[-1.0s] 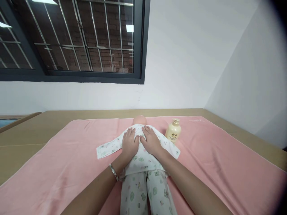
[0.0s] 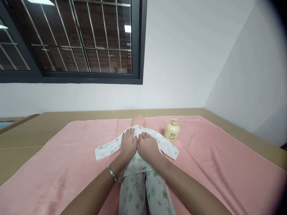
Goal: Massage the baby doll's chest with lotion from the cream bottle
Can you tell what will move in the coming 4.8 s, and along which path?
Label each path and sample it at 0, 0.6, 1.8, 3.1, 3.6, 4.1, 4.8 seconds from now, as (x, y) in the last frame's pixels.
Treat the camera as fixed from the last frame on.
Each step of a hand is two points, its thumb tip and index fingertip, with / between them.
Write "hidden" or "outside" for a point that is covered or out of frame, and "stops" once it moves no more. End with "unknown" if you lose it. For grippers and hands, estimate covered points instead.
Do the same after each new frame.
left hand: (134, 136)/(135, 130) (135, 136)/(135, 129) (134, 134)/(135, 129) (158, 115)/(164, 115) (153, 122)/(161, 124) (129, 120)/(137, 117) (126, 125)/(140, 123)
right hand: (139, 142)/(139, 135) (142, 134)/(141, 128) (142, 135)/(139, 128) (179, 124)/(174, 123) (176, 117)/(172, 118) (168, 123)/(167, 121) (113, 206)/(117, 154)

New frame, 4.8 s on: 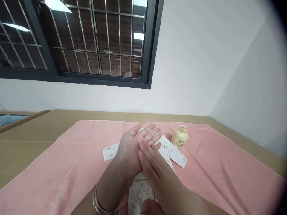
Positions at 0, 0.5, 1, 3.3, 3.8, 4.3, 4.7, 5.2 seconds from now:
left hand: (142, 127)/(154, 126) (162, 139)/(172, 134) (148, 126)/(161, 123) unknown
right hand: (134, 206)/(141, 154) (162, 145)/(156, 127) (146, 194)/(146, 150) (178, 170)/(166, 147) outside/(149, 164) (156, 153)/(151, 138) (147, 144)/(141, 139) (148, 140)/(144, 133)

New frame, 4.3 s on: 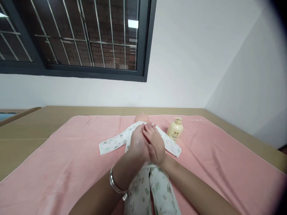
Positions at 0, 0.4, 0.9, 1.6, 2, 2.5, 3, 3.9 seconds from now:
left hand: (146, 124)/(153, 124) (140, 124)/(142, 123) (138, 126)/(142, 128) (144, 136)/(148, 131) (137, 131)/(139, 126) (141, 132)/(139, 126) (141, 132)/(140, 126) (141, 133)/(141, 129)
right hand: (149, 146)/(143, 131) (141, 138)/(135, 133) (143, 133)/(139, 127) (144, 133)/(143, 124) (140, 142)/(139, 131) (145, 134)/(145, 127) (145, 130)/(146, 123) (145, 132)/(145, 127)

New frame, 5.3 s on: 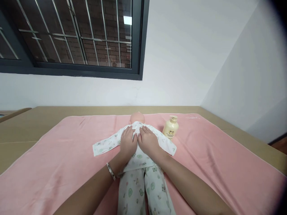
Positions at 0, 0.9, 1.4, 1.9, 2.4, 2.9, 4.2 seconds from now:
left hand: (135, 134)/(136, 131) (135, 134)/(135, 127) (135, 134)/(135, 131) (134, 134)/(135, 129) (134, 134)/(135, 130) (132, 133)/(131, 126) (152, 126)/(154, 124)
right hand: (140, 134)/(140, 127) (140, 137)/(140, 138) (138, 133)/(140, 125) (141, 137)/(140, 134) (140, 133)/(141, 127) (139, 134)/(137, 124) (182, 117)/(177, 111)

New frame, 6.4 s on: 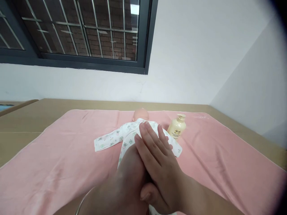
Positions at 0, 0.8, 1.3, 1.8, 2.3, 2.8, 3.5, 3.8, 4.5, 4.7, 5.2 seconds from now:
right hand: (134, 190)/(137, 134) (150, 194)/(140, 145) (131, 171)/(132, 133) (140, 137)/(134, 126) (140, 136)/(139, 125) (141, 133)/(143, 124) (145, 128)/(146, 122) (142, 135)/(142, 127) (142, 134)/(145, 126) (142, 136)/(145, 127) (142, 131)/(145, 122)

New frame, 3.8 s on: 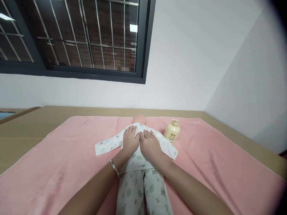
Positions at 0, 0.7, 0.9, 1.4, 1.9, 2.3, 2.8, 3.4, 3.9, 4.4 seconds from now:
left hand: (138, 132)/(137, 127) (136, 132)/(138, 129) (137, 131)/(137, 128) (136, 132)/(138, 127) (136, 133)/(138, 127) (136, 133)/(138, 127) (136, 133)/(138, 127) (137, 132)/(137, 126) (138, 133)/(137, 133) (138, 133)/(138, 133)
right hand: (141, 139)/(140, 132) (140, 138)/(143, 130) (140, 140)/(143, 132) (140, 136)/(144, 127) (141, 135)/(144, 127) unknown

